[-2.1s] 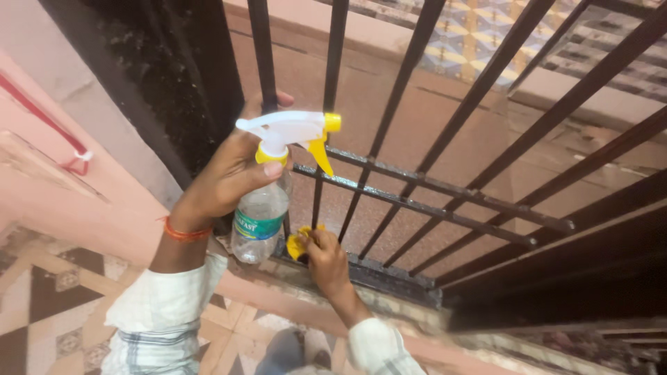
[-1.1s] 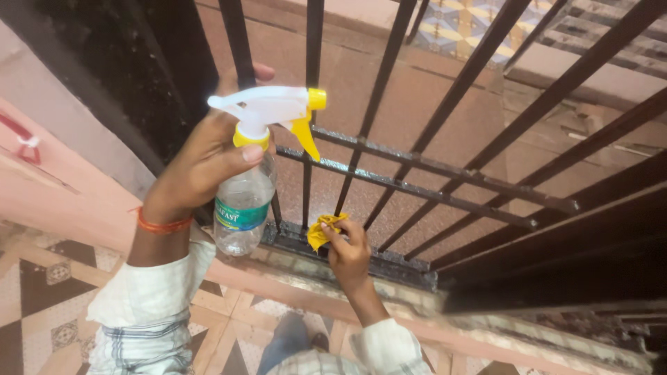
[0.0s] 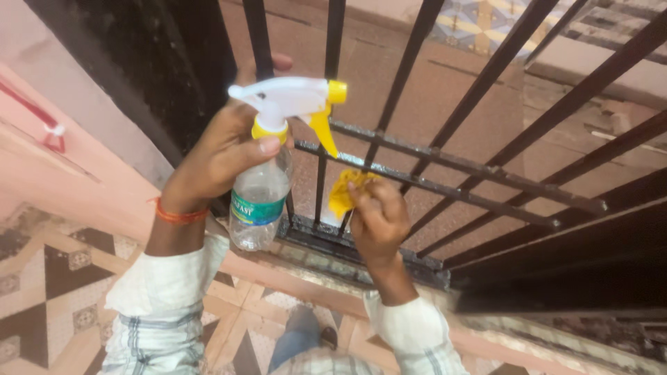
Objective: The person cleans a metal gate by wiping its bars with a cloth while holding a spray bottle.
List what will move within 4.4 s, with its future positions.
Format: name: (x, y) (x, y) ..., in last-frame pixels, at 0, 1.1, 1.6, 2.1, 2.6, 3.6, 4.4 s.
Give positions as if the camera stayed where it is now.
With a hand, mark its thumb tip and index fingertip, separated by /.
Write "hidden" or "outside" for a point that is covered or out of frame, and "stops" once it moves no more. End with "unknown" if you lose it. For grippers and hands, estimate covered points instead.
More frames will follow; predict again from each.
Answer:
clear spray bottle with white and yellow trigger: (265, 167) (268, 164) (265, 163) (264, 160) (302, 188) (311, 165) (306, 169)
yellow cloth: (348, 191) (323, 242) (330, 203) (366, 222) (361, 213) (367, 201) (362, 214)
left hand: (275, 144)/(304, 103) (265, 149)/(281, 141) (258, 142)/(282, 127) (261, 148)/(279, 107) (306, 179)/(310, 137) (330, 156)/(323, 136) (323, 163)/(319, 135)
right hand: (358, 193)/(353, 188) (336, 246)/(328, 233) (342, 210)/(334, 197) (378, 233)/(375, 218) (373, 217)/(367, 201) (380, 211)/(373, 194) (372, 216)/(368, 203)

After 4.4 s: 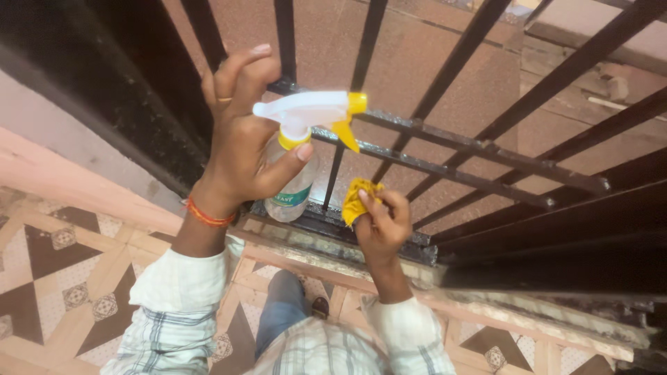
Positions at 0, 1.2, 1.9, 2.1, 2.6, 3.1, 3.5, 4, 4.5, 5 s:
clear spray bottle with white and yellow trigger: (292, 158) (281, 169) (279, 168) (279, 166) (290, 158) (290, 172) (288, 169) (289, 167) stops
yellow cloth: (357, 200) (359, 157) (370, 161) (417, 176) (397, 164) (389, 182) (412, 190) (422, 189) (466, 202) (417, 180)
left hand: (312, 151)/(306, 117) (298, 154)/(301, 121) (296, 165)/(296, 131) (301, 159)/(304, 126) (314, 153)/(311, 127) (316, 152)/(312, 117) (314, 154)/(314, 113) (315, 147)/(318, 104) (312, 147)/(308, 118) (311, 144)/(306, 112)
right hand: (368, 201)/(363, 188) (376, 155)/(363, 142) (391, 169)/(381, 154) (434, 186)/(422, 173) (419, 169)/(407, 155) (402, 187)/(392, 171) (423, 195)/(413, 178) (443, 190)/(427, 168) (484, 214)/(476, 191) (439, 182)/(426, 165)

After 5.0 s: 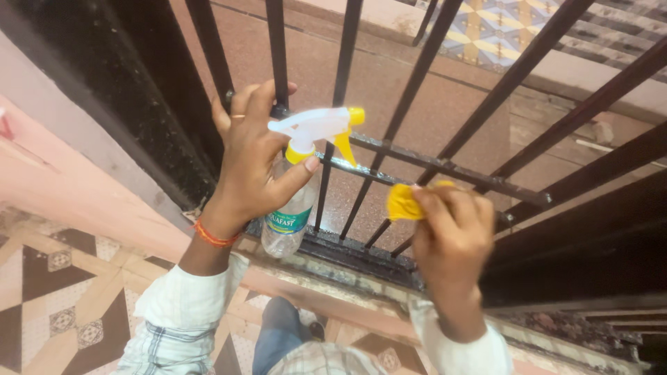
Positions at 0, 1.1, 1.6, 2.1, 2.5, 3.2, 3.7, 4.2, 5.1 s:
clear spray bottle with white and yellow trigger: (294, 182) (295, 179) (293, 185) (289, 191) (285, 196) (275, 199) (269, 201) (263, 207) (257, 205)
yellow cloth: (411, 201) (481, 226) (401, 194) (396, 191) (392, 193) (346, 184) (327, 196) (325, 209) hidden
left hand: (317, 166)/(314, 139) (314, 164)/(314, 131) (314, 169)/(311, 142) (312, 174)/(315, 145) (309, 177)/(309, 147) (301, 177)/(312, 147) (292, 178)/(315, 150) (283, 193)/(309, 162) (266, 182)/(313, 136)
right hand: (430, 203)/(418, 187) (500, 239)/(496, 218) (427, 196)/(419, 187) (417, 195)/(414, 187) (418, 194)/(408, 185) (368, 184)/(357, 171) (345, 184)/(339, 181) (340, 190)/(338, 185) (276, 165)/(275, 145)

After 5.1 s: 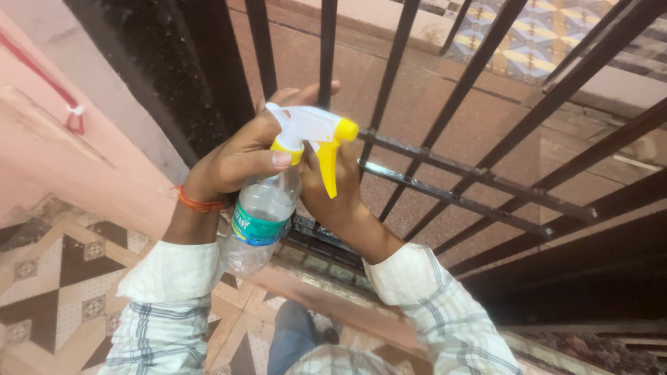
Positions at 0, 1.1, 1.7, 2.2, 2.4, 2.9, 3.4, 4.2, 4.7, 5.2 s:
clear spray bottle with white and yellow trigger: (272, 190) (281, 186) (284, 187) (292, 182) (295, 181) (296, 181) (294, 180) (294, 180) (295, 180) (300, 173)
yellow cloth: hidden (329, 197) (384, 212) (350, 189) (389, 207) (364, 196) (439, 224) (451, 226) (460, 230) (428, 209)
left hand: (282, 167)/(328, 129) (295, 169)/(327, 137) (302, 170)/(324, 140) (305, 169)/(323, 136) (308, 170)/(325, 140) (310, 169)/(324, 140) (308, 172)/(320, 137) (305, 168)/(321, 132) (310, 164)/(320, 127) (315, 155)/(320, 127)
right hand: (293, 157)/(293, 137) (350, 178)/(343, 158) (403, 208)/(400, 188) (363, 174)/(359, 161) (405, 201)/(400, 184) (379, 189)/(370, 171) (452, 213)/(458, 197) (468, 215)/(469, 202) (477, 215)/(479, 207) (446, 193)/(448, 184)

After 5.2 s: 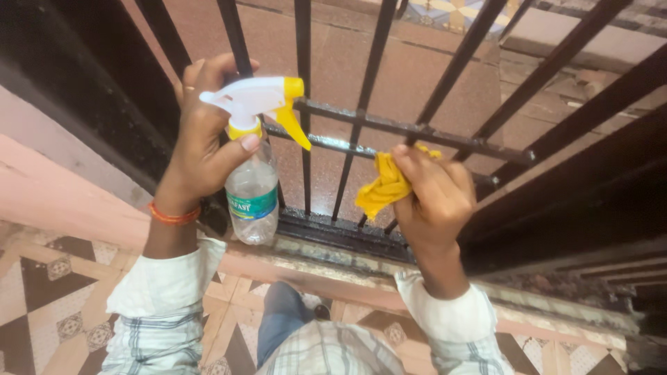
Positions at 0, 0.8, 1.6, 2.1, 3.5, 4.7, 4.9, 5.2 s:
yellow cloth: (387, 182) (420, 185) (487, 159) (475, 158) (353, 146) (394, 155) (342, 140) (356, 142)
left hand: (261, 140)/(265, 110) (259, 133)/(262, 91) (256, 143)/(260, 99) (255, 141)/(262, 99) (274, 148)/(284, 105) (268, 154)/(275, 111) (266, 151)/(275, 114) (268, 144)/(276, 105)
right hand: (403, 164)/(403, 155) (434, 171)/(439, 163) (507, 151)/(511, 135) (513, 158)/(508, 137) (389, 136)/(375, 115) (431, 149)/(418, 132) (378, 124)/(365, 104) (380, 123)/(378, 115)

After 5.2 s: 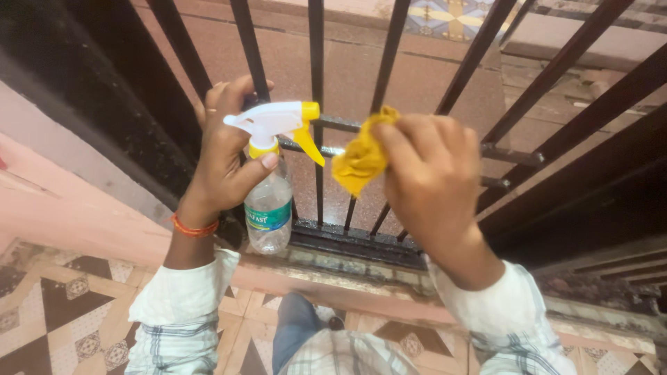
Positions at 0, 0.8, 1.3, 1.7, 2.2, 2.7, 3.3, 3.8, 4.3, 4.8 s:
clear spray bottle with white and yellow trigger: (267, 178) (266, 181) (265, 184) (262, 188) (261, 191) (275, 196) (223, 234) (186, 254) (167, 223) (197, 216)
yellow cloth: (363, 154) (341, 162) (295, 161) (359, 160) (292, 159) (313, 172) (258, 177) (225, 167) (222, 162) (251, 193)
left hand: (278, 161)/(284, 123) (278, 165)/(283, 128) (274, 165)/(283, 125) (270, 171)/(281, 133) (270, 173)/(281, 132) (291, 177)/(299, 132) (216, 217)/(225, 197) (198, 253)/(180, 208) (184, 224)/(178, 196) (205, 215)/(214, 163)
right hand: (384, 135)/(382, 128) (360, 149)/(350, 135) (312, 138)/(312, 133) (381, 148)/(371, 134) (303, 142)/(298, 130) (336, 149)/(328, 143) (268, 173)/(251, 162) (244, 170)/(223, 158) (247, 172)/(225, 155) (264, 209)/(256, 195)

